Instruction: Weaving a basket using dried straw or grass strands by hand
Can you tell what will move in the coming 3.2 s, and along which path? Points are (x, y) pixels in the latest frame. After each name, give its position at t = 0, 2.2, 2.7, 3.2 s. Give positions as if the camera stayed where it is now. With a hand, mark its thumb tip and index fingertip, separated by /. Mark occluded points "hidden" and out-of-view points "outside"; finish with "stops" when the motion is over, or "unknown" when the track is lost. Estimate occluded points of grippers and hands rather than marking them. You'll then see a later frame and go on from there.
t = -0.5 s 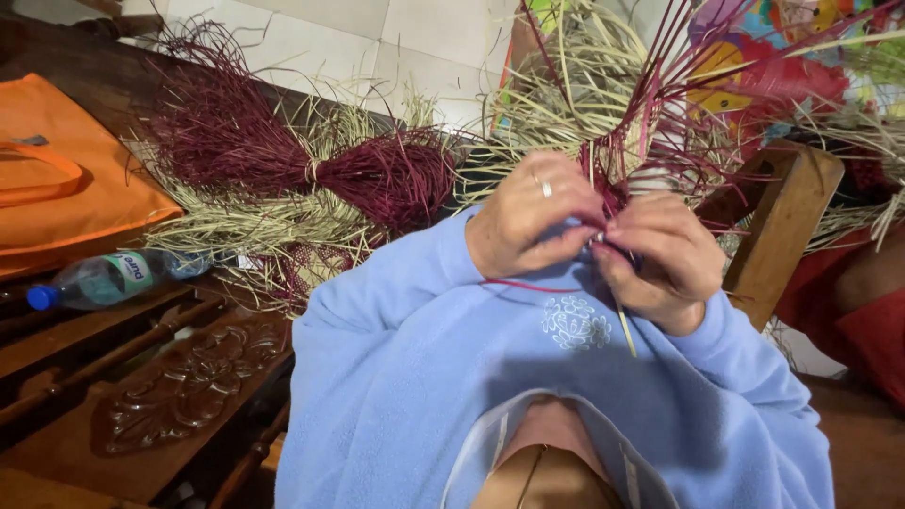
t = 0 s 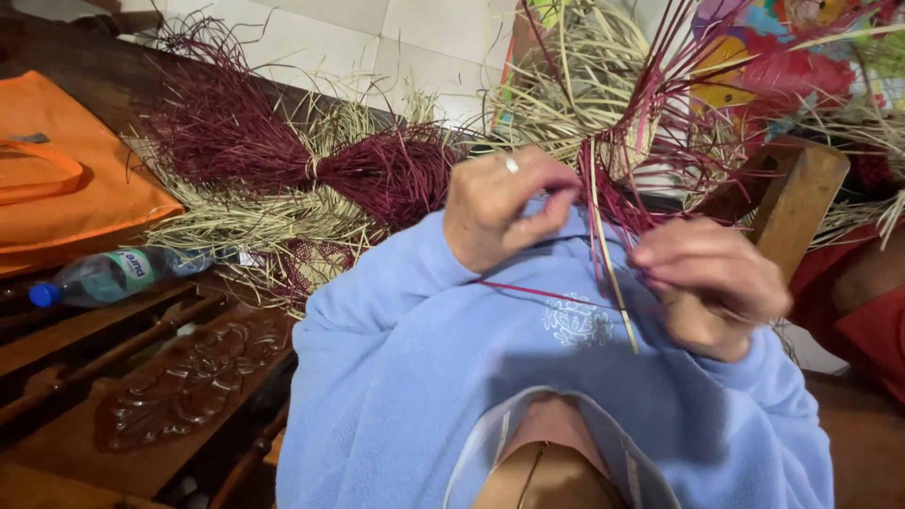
single dark red straw strand: (546, 294) (554, 207) hidden hidden
left hand: (568, 187)/(572, 184) (513, 205)/(516, 201) (490, 177)/(490, 171) (578, 259)/(615, 256)

